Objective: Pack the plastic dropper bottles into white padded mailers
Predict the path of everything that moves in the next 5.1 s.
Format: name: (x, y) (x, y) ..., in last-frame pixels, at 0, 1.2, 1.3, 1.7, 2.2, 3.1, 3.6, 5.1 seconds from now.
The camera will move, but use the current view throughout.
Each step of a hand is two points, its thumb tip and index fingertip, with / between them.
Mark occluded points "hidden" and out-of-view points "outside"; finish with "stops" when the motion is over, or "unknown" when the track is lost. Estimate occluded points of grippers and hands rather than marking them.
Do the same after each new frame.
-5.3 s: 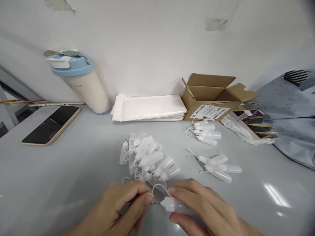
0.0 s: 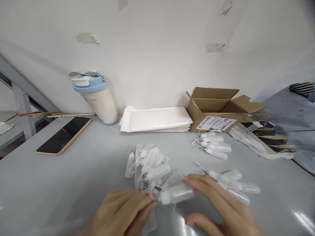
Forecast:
translucent plastic dropper bottle: (176, 194) (160, 176) stops
translucent plastic dropper bottle: (222, 180) (211, 177) (211, 174) (214, 188) (199, 212) (196, 216) (196, 219) (195, 228)
left hand: (147, 201)/(154, 198) (136, 181)/(142, 173) (135, 183)/(143, 175) (142, 203)/(151, 186) (146, 212)/(154, 202) (144, 214)/(156, 207) (152, 216)/(165, 218) (157, 224)/(169, 230)
right hand: (190, 212)/(185, 182) (210, 180)/(203, 177) (208, 176)/(201, 172) (212, 186)/(198, 175) (195, 214)/(182, 200) (192, 220)/(179, 208) (192, 222)/(179, 209) (186, 230)/(175, 221)

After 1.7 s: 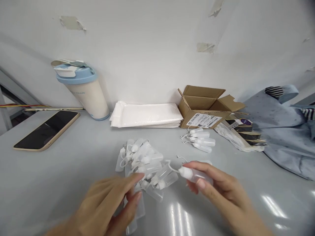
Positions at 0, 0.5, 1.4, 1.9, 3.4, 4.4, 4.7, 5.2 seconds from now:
translucent plastic dropper bottle: (195, 176) (181, 196) (178, 199) (178, 201) (177, 209) (172, 206) (171, 206) (170, 210)
left hand: (131, 193)/(140, 178) (135, 201)/(142, 191) (132, 202)/(144, 195) (140, 203)/(152, 204) (144, 209)/(155, 213) (144, 207)/(153, 211) (142, 208)/(151, 212) (141, 218)/(153, 215)
right hand: (194, 174)/(183, 166) (178, 199)/(168, 188) (175, 204)/(165, 195) (175, 205)/(165, 196) (170, 213)/(162, 206) (168, 202)/(158, 199) (166, 203)/(154, 198) (166, 209)/(155, 203)

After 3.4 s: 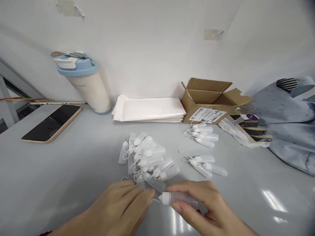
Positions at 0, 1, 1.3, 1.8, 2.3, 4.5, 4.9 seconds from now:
translucent plastic dropper bottle: (179, 200) (175, 194) (174, 195) (173, 199) (176, 194) hidden hidden
left hand: (147, 199)/(158, 203) (147, 197)/(156, 201) (145, 198)/(153, 201) (144, 206)/(155, 204) (147, 197)/(153, 197) (123, 155)/(129, 154) (131, 171)/(141, 172)
right hand: (172, 203)/(164, 197) (170, 193)/(160, 190) (168, 194)/(157, 189) (169, 199)/(157, 193) (173, 198)/(161, 188) unknown

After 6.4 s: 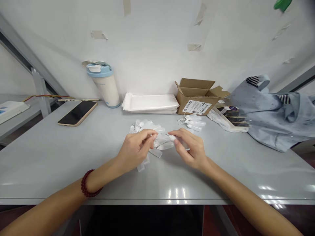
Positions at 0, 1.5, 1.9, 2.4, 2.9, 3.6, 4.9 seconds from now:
translucent plastic dropper bottle: (177, 139) (177, 153) (176, 156) (177, 150) (177, 154) (177, 156) (146, 127)
left hand: (154, 137)/(158, 138) (160, 151)/(163, 156) (161, 154)/(162, 160) (161, 148)/(163, 151) (161, 152)/(165, 157) (163, 154)/(165, 161) (136, 130)/(140, 127)
right hand: (176, 140)/(168, 137) (175, 154)/(166, 152) (174, 156)/(165, 154) (175, 150)/(167, 144) (176, 156)/(167, 152) (175, 157)/(166, 155) (181, 134)/(181, 129)

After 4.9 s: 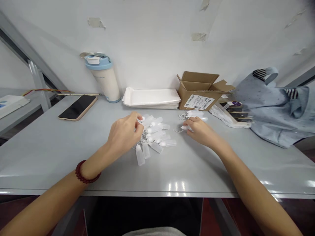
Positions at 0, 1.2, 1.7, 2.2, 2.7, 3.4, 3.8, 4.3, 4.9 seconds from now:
translucent plastic dropper bottle: (188, 128) (174, 130) (174, 134) (174, 134) (172, 138) (172, 135) (173, 129) (172, 132) (170, 134)
left hand: (136, 125)/(141, 121) (157, 131)/(161, 134) (160, 135)/(163, 137) (160, 135)/(163, 137) (159, 140)/(163, 145) (160, 136)/(162, 138) (154, 129)/(155, 131) (156, 132)/(157, 137) (156, 135)/(157, 141)
right hand: (182, 129)/(182, 125) (177, 134)/(168, 128) (176, 136)/(169, 133) (176, 137)/(168, 134) (176, 140)/(165, 141) (177, 135)/(166, 135) (174, 133)/(172, 127) (176, 133)/(172, 130) (175, 135)/(170, 131)

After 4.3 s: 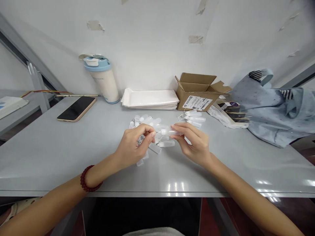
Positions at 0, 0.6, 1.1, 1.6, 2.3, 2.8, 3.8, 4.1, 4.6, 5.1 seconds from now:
translucent plastic dropper bottle: (169, 132) (167, 135) (167, 135) (167, 132) (167, 135) (154, 115) (144, 118) stops
translucent plastic dropper bottle: (198, 134) (198, 134) (198, 134) (198, 134) (198, 134) (194, 132) (189, 129) (179, 133) (175, 136) (173, 137)
left hand: (154, 133)/(155, 138) (154, 135)/(155, 141) (154, 137)/(156, 143) (156, 136)/(158, 138) (154, 136)/(155, 142) (140, 120)/(142, 123) (141, 121)/(143, 122) (154, 136)/(157, 130) (155, 136)/(155, 140) (155, 137)/(157, 139)
right hand: (174, 134)/(170, 130) (173, 136)/(168, 132) (173, 137)/(166, 132) (173, 135)/(167, 131) (173, 138)/(166, 134) (177, 128)/(173, 117) (187, 133)/(187, 131) (178, 135)/(177, 133) (175, 138)/(173, 135) (173, 139)/(172, 136)

